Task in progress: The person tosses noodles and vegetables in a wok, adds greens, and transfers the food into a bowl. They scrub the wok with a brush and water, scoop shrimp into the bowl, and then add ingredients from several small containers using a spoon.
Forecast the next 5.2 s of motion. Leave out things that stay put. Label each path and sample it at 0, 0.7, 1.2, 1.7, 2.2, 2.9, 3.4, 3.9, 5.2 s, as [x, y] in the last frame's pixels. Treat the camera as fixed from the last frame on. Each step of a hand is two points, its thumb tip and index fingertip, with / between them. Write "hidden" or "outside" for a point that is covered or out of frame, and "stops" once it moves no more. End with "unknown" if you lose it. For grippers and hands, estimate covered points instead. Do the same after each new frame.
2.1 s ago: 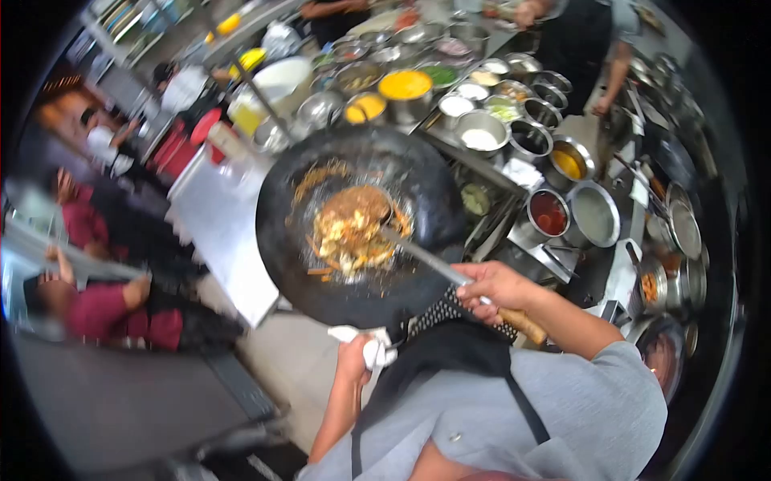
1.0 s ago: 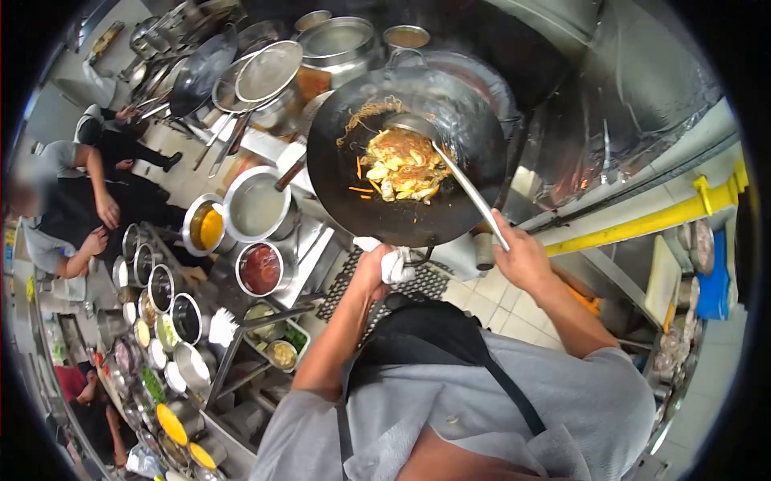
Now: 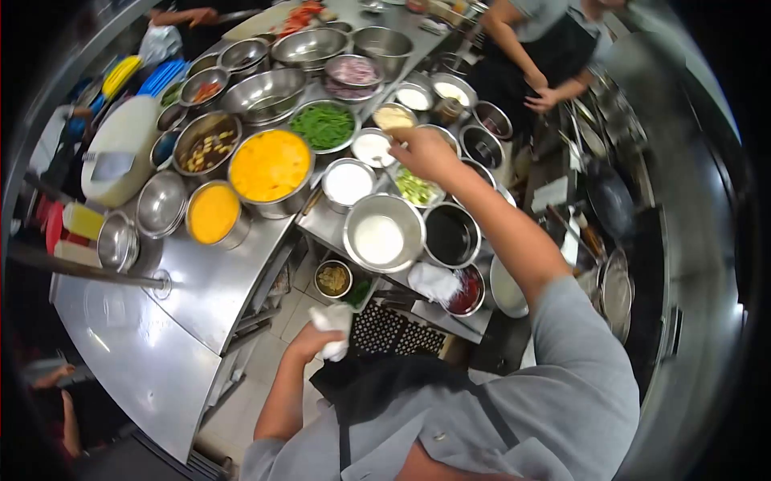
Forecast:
black wok: hidden hidden hidden hidden hidden [565, 430] [571, 434] [588, 414] [592, 415]
steel ladle with wooden handle: hidden hidden hidden hidden hidden [531, 460] [545, 453] [583, 430] [564, 444]
white cloth: [333, 328] [293, 376] [287, 372] [286, 379] [293, 350] [495, 411] [523, 442] [550, 424] [557, 420]
handful of chopped greens: hidden [327, 128] [325, 126] [326, 111] [354, 72] [561, 424] [559, 429] [581, 410] hidden
left hand: [342, 336]/[339, 322] [301, 372]/[296, 369] [296, 371]/[289, 370] [295, 377]/[289, 375] [301, 353]/[293, 348] [506, 408]/[500, 409] [532, 439]/[530, 444] [558, 424]/[555, 429] [564, 419]/[561, 428]
right hand: [393, 152]/[388, 133] [326, 114]/[317, 113] [326, 128]/[322, 115] [326, 111]/[322, 103] [356, 74]/[355, 73] [557, 429]/[565, 421] [555, 453]/[566, 446] [596, 426]/[600, 425] [566, 459]/[567, 459]

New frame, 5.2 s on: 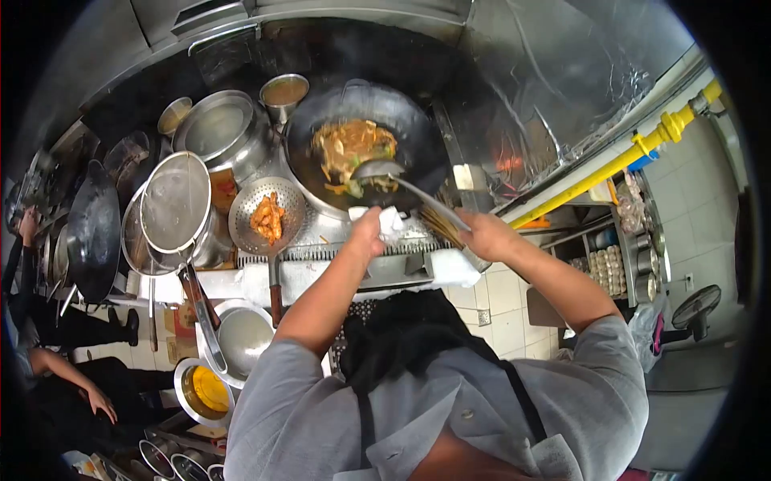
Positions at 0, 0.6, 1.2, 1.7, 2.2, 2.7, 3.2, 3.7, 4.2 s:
black wok: [365, 150] [369, 152] [371, 147] [374, 158] [368, 155] [371, 158] [375, 167] [401, 177] [393, 354]
steel ladle with wooden handle: [424, 197] [421, 194] [438, 208] [420, 186] [417, 192] [420, 195] [458, 173] [432, 230] [466, 294]
white cloth: [385, 222] [386, 223] [381, 213] [387, 229] [379, 228] [380, 227] [375, 243] [389, 273] [446, 397]
left hand: [381, 205]/[397, 205] [383, 204]/[396, 206] [375, 199]/[391, 202] [384, 211]/[397, 210] [379, 210]/[390, 210] [379, 207]/[391, 208] [371, 221]/[380, 227] [389, 257]/[388, 252] [443, 395]/[440, 390]
right hand: [459, 223]/[456, 205] [446, 219]/[446, 207] [477, 245]/[475, 228] [439, 211]/[439, 200] [440, 224]/[440, 211] [445, 224]/[448, 213] [465, 186]/[465, 195] [452, 248]/[448, 246] [516, 294]/[490, 296]

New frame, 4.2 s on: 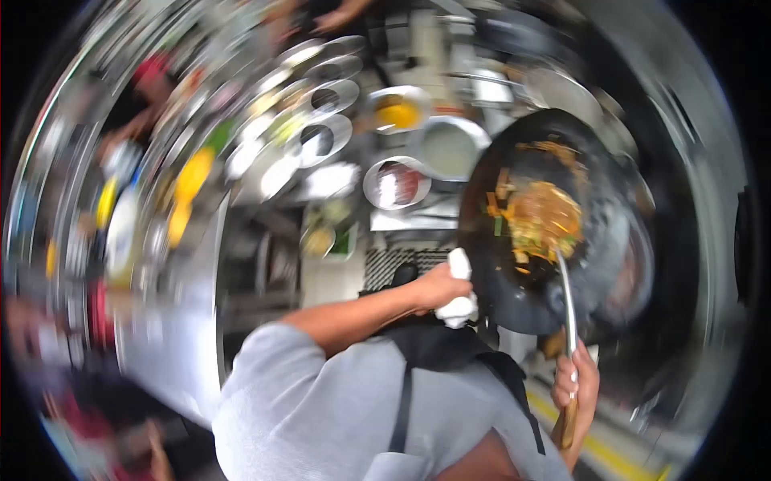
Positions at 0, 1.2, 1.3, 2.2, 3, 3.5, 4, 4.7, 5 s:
black wok: [542, 222] [146, 420] [146, 425] [165, 424] [136, 406] [134, 412] [132, 406] [128, 394] [123, 390]
steel ladle with wooden handle: [569, 307] [197, 397] [194, 398] [171, 389] [101, 346] [139, 326] [141, 317] [144, 333] [140, 340]
white cloth: [458, 295] [218, 458] [216, 460] [223, 424] [194, 411] [178, 403] [174, 397] [184, 393] [181, 395]
clear plastic bowl: hidden hidden [149, 334] [176, 347] stops
left hand: [466, 288]/[468, 288] [208, 456]/[208, 447] [206, 460]/[205, 450] [217, 430]/[213, 423] [188, 412]/[186, 410] [174, 405]/[172, 403] [168, 400]/[166, 398] [177, 394]/[173, 392] [174, 396]/[172, 392]
right hand: [578, 349]/[570, 328] [177, 327]/[171, 322] [157, 323]/[147, 324] [166, 373]/[178, 377] [94, 331]/[105, 336] [144, 319]/[148, 313] [149, 312]/[146, 305] [159, 306]/[156, 305] [161, 315]/[154, 316]

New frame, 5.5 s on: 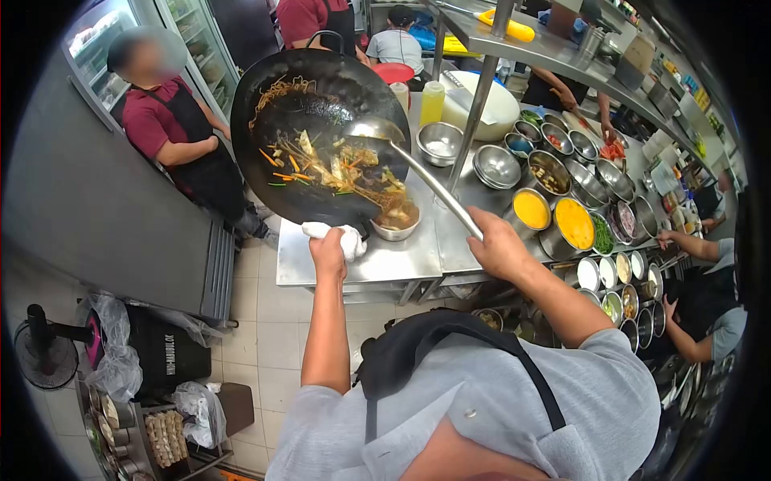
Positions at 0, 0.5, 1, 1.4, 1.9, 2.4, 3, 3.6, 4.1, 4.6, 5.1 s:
steel ladle with wooden handle: [428, 180] [333, 119] [377, 154] [389, 175] [419, 197] [416, 189] [442, 223] [425, 207] [456, 202] [444, 208] [431, 190]
white cloth: [345, 239] [344, 235] [336, 231] [336, 229] [333, 229] [344, 229] [358, 227] [357, 226] [347, 227] [343, 224] [333, 237]
left hand: [338, 227]/[339, 222] [343, 225]/[343, 218] [332, 220]/[333, 214] [330, 218]/[331, 215] [328, 216]/[330, 215] [338, 216]/[340, 213] [352, 214]/[351, 211] [348, 214]/[350, 212] [343, 215]/[339, 210] [338, 212]/[335, 208] [323, 222]/[324, 217]
right hand: [473, 236]/[470, 208] [377, 174]/[368, 138] [421, 194]/[403, 163] [437, 223]/[419, 190] [481, 237]/[456, 211] [465, 238]/[446, 205] [495, 281]/[480, 244] [478, 249]/[456, 219] [505, 252]/[489, 218] [494, 256]/[477, 218] [488, 251]/[475, 211]

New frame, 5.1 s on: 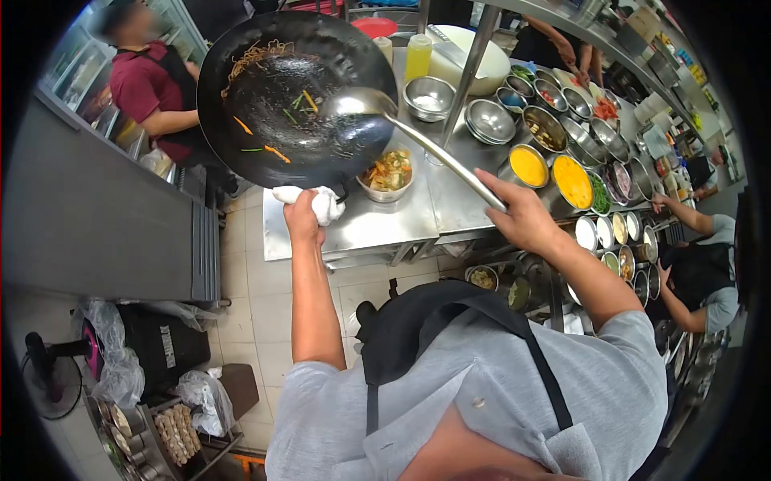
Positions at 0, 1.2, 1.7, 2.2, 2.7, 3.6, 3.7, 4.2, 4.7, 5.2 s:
black wok: [298, 101] outside outside outside stops
steel ladle with wooden handle: [430, 147] outside outside outside outside outside outside outside outside outside
white cloth: [322, 203] [512, 474] outside outside outside [480, 459] [496, 450] [559, 430] [566, 454] [558, 465]
left hand: [310, 189]/[311, 182] outside/[496, 478] outside outside outside [489, 458]/[479, 465] [503, 452]/[491, 458] [567, 430]/[551, 438] [567, 459]/[557, 459] [558, 472]/[552, 473]
right hand: [495, 212]/[481, 169] [404, 452]/[389, 462] outside outside outside outside outside outside outside outside

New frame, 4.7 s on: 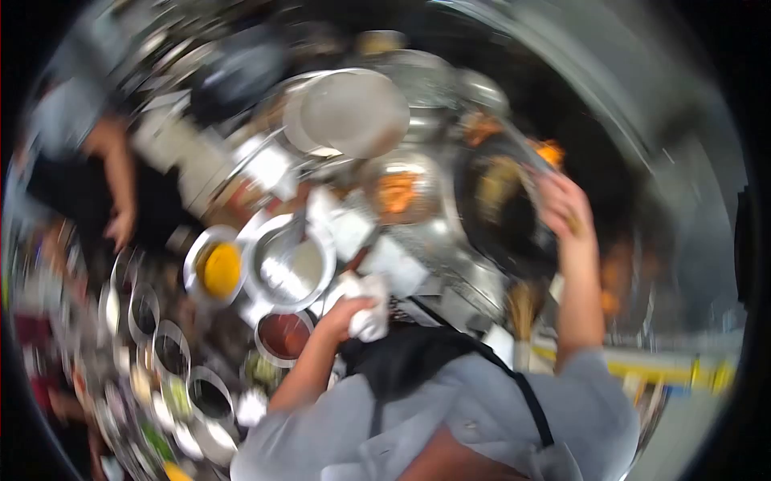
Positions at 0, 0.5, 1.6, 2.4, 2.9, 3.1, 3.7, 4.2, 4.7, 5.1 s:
steel ladle with wooden handle: [520, 144] [546, 236] [510, 242] [404, 203] [393, 213] stops
white cloth: [365, 304] [391, 371] [485, 249] [398, 250] [470, 268] [485, 264] [483, 267] [488, 266] stops
bamboo wok brush: [522, 319] [522, 319] [528, 199] [507, 193] [508, 189] [550, 236] [525, 177] [546, 204] [508, 181] [503, 186]
left hand: [372, 301]/[380, 299] [400, 370]/[405, 359] [484, 231]/[505, 243] [408, 261]/[398, 253] [471, 253]/[471, 253] [489, 250]/[492, 256] [485, 253]/[487, 260] [490, 253]/[492, 259] stops
right hand: [551, 177]/[538, 173] [557, 248]/[559, 259] [535, 234]/[542, 208] [516, 220]/[513, 205] [516, 218]/[514, 201] [569, 253]/[560, 240] [544, 203]/[537, 185] [567, 219]/[560, 208] [509, 208]/[507, 201] [513, 200]/[513, 197]

